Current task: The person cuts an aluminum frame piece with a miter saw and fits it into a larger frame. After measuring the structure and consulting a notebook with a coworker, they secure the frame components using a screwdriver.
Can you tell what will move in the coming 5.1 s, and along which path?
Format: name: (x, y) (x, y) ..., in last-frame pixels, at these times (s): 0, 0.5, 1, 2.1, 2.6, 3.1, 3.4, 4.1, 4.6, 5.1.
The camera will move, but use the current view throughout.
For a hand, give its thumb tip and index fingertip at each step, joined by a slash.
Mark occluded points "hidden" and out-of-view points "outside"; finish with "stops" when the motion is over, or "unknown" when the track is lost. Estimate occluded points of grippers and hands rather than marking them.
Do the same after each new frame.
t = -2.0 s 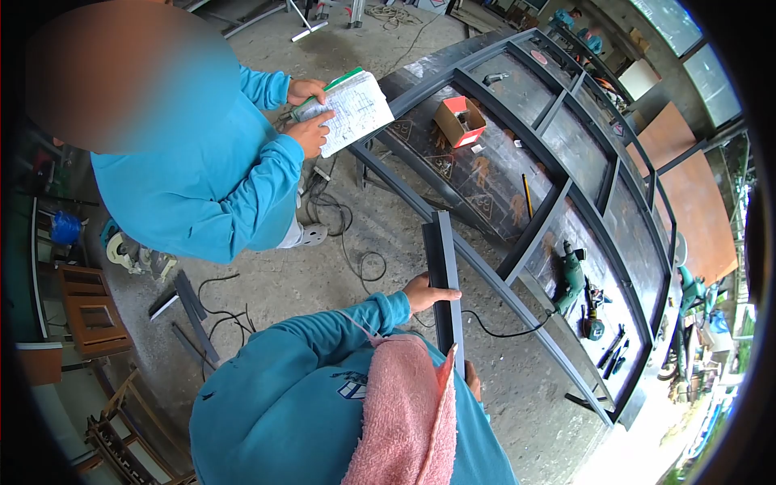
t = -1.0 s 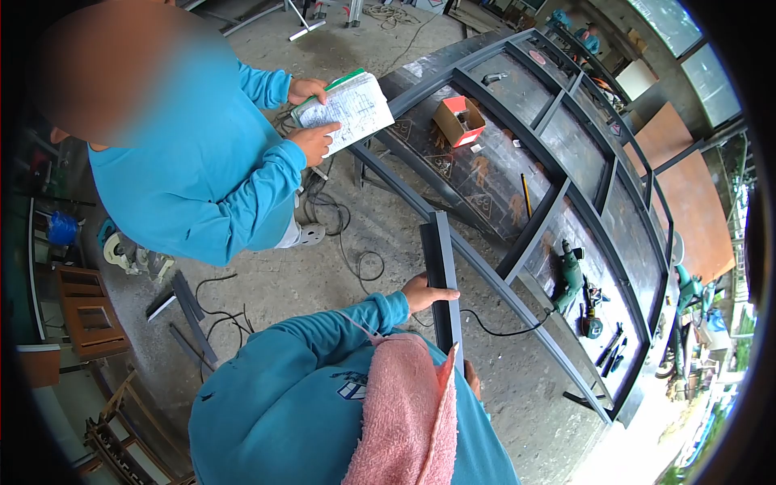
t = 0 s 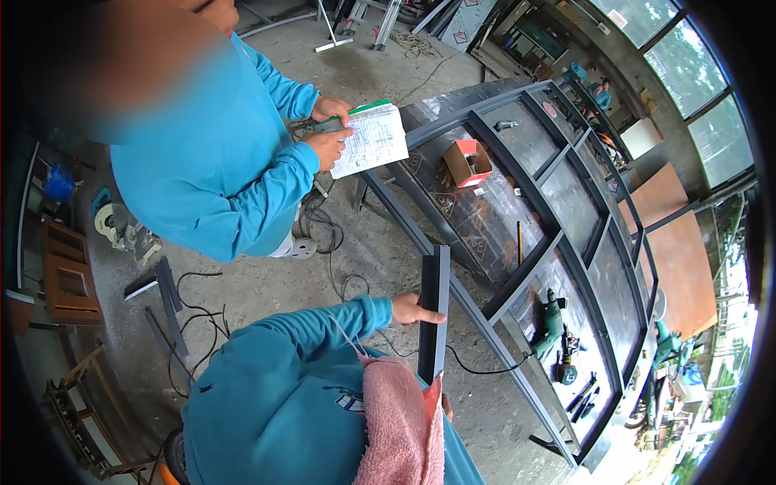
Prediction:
dark gray aluminum frame piece: (434, 315) (428, 317) (424, 319) (416, 318) (414, 318) (417, 319) (414, 317) (408, 317) (429, 344) (414, 333)
left hand: (443, 309)/(429, 296) (416, 177)/(380, 136) (417, 176)/(379, 138) (420, 167)/(381, 133) (415, 174)/(377, 139) (403, 222)/(376, 189) (389, 267)/(372, 249) (389, 375)/(380, 369) (379, 215)/(350, 187) (356, 212)/(341, 194)
right hand: (427, 402)/(435, 393) (422, 402)/(434, 393) (421, 403)/(433, 394) (421, 401)/(431, 393) (421, 401)/(431, 392) (421, 402)/(430, 392) (420, 401)/(429, 392) (420, 398)/(430, 388) (444, 415)/(456, 400) (424, 407)/(435, 397)

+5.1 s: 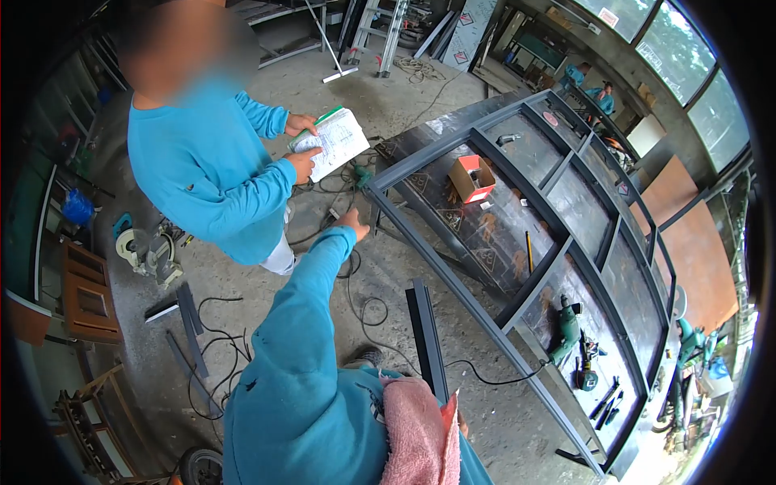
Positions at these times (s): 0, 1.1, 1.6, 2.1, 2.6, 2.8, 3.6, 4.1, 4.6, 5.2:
dark gray aluminum frame piece: (428, 346) (441, 345) (532, 381) (575, 410) (565, 413) (564, 413) (534, 424) (543, 416) (569, 416) (604, 392)
left hand: (367, 232)/(352, 216) (368, 365)/(356, 359) (436, 404)/(427, 398) (434, 404)/(424, 396) (435, 406)/(427, 399) (431, 402)/(422, 395) (472, 416)/(488, 416) (539, 387)/(531, 394) (608, 462)/(626, 468) (592, 421)/(593, 409)
right hand: (439, 418)/(451, 408) (460, 416)/(470, 405) (513, 443)/(523, 433) (530, 447)/(535, 442) (522, 443)/(525, 440) (520, 441)/(523, 439) (503, 427)/(502, 428) (506, 427)/(507, 430) (532, 432)/(534, 433) (572, 418)/(574, 413)

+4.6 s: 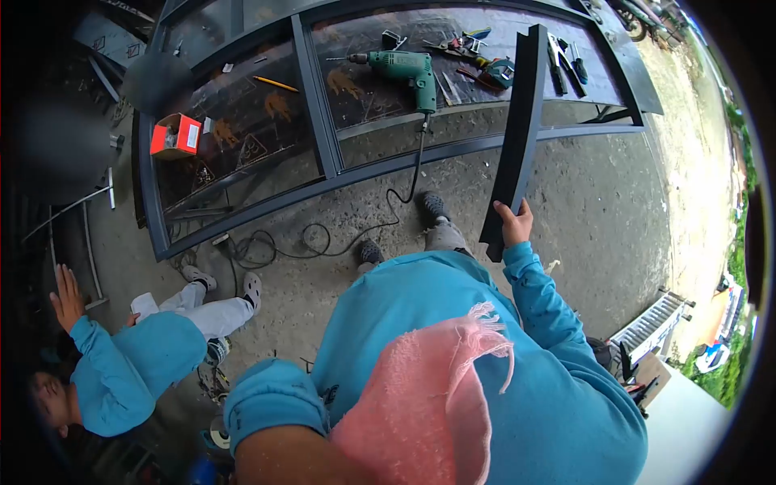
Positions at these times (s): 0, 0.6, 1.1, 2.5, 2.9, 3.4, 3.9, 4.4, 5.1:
dark gray aluminum frame piece: (521, 139) (533, 68) (531, 92) (533, 54) (536, 55) (540, 53) (540, 51) (540, 67) (542, 77)
left hand: outside (530, 166)/(516, 138) (523, 179)/(515, 167) (571, 115)/(553, 105) (573, 120)/(556, 108) (573, 123)/(557, 114) (569, 119)/(554, 111) (568, 114)/(553, 106) (563, 114)/(550, 106)
right hand: (499, 203)/(507, 196) (533, 129)/(531, 120) (540, 138)/(540, 135) (549, 90)/(548, 79) (555, 91)/(552, 79) (563, 95)/(559, 82) (561, 92)/(556, 80) (584, 128)/(571, 111) (579, 140)/(567, 122)

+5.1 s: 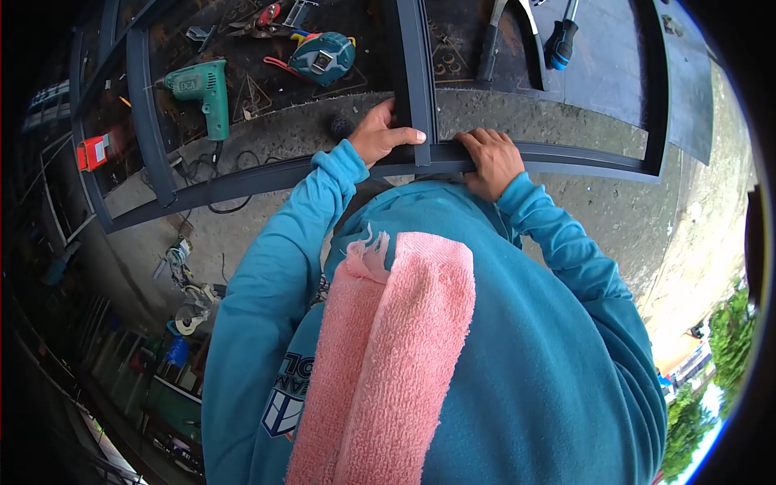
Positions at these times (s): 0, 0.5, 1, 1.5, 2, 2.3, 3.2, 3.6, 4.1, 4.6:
dark gray aluminum frame piece: (413, 55) (414, 54) (413, 56) (414, 57) (416, 59) (414, 58) (415, 62) (422, 80) stops
left hand: (422, 137)/(421, 108) (418, 134)/(415, 107) (421, 133)/(418, 104) (421, 131)/(417, 102) (420, 131)/(416, 106) (417, 132)/(416, 118) (417, 130)/(416, 118) (417, 130)/(419, 122) (423, 143)/(423, 127) (424, 143)/(421, 127)
right hand: (472, 171)/(462, 135) (473, 171)/(461, 138) (473, 168)/(454, 136) (478, 170)/(455, 139) (457, 174)/(442, 137) (419, 138)/(428, 119) (422, 142)/(424, 114) (421, 138)/(424, 105) (437, 181)/(448, 166) (430, 165)/(425, 154)

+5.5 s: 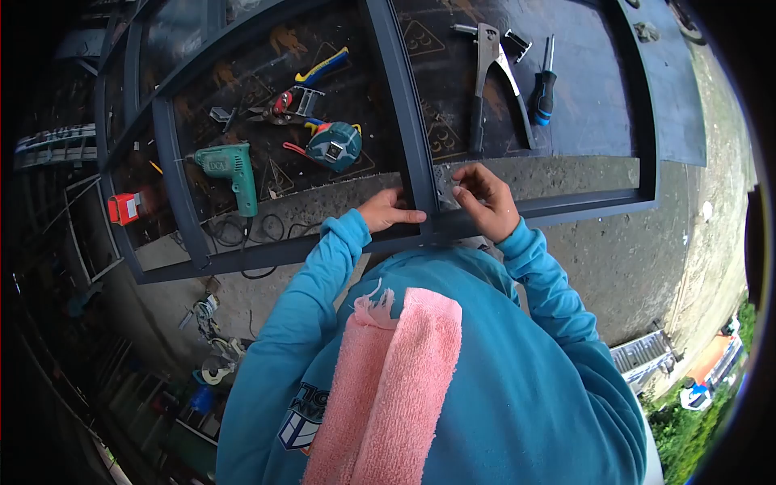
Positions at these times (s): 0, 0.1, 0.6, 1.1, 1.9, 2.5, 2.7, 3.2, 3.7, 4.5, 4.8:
blue and black screwdriver: (544, 90) (544, 90) (544, 90) (547, 86) (457, 301) (429, 341) (423, 335) (416, 316) (418, 314) (413, 310) (423, 305)
teal tape measure: (336, 145) (336, 145) (335, 147) (317, 143) stops
small screw: hidden hidden hidden hidden hidden (441, 307) (435, 301) (417, 272) (423, 274) (425, 281) (454, 294)
left hand: (422, 216)/(423, 195) (421, 219)/(415, 193) (285, 157)/(278, 156) (328, 174)/(322, 166) (436, 113)/(429, 95) (447, 301)/(451, 301) (434, 299)/(441, 300) (408, 273)/(419, 273) (415, 275)/(426, 275) (419, 284)/(429, 280) (411, 243)/(405, 234)
right hand: (459, 192)/(458, 182) (447, 173)/(446, 162) (349, 160)/(338, 131) (479, 74)/(493, 58) (460, 340)/(474, 329) (432, 364)/(441, 352) (427, 360)/(437, 349) (426, 348)/(434, 335) (431, 346)/(439, 333) (432, 342)/(439, 329) (439, 340)/(447, 329)

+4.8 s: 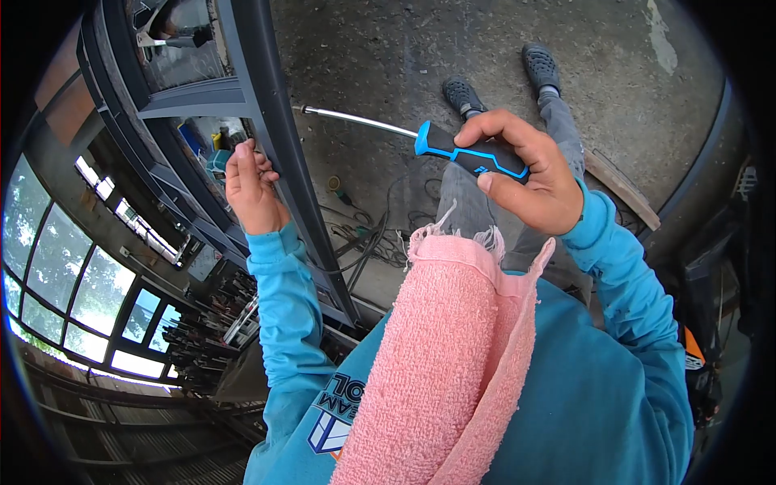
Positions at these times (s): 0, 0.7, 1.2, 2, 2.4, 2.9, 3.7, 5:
blue and black screwdriver: (439, 142) (447, 134) (444, 153) (464, 148) (443, 155) (341, 103) (137, 41) outside
small screw: (299, 109) (328, 96) (317, 121) (345, 109) (328, 123) (217, 98) hidden outside
left hand: (238, 147)/(256, 138) (229, 112)/(259, 92) (238, 113)/(266, 93) (227, 124)/(259, 104) (225, 104)/(249, 89) (220, 98)/(246, 84) (215, 111)/(233, 94) (235, 112)/(257, 91)
right hand: (491, 176)/(467, 142) (491, 169)/(472, 135) (495, 187)/(470, 153) (507, 184)/(488, 150) (488, 188)/(469, 155) (393, 129)/(357, 87) (153, 40)/(136, 33) (420, 40)/outside

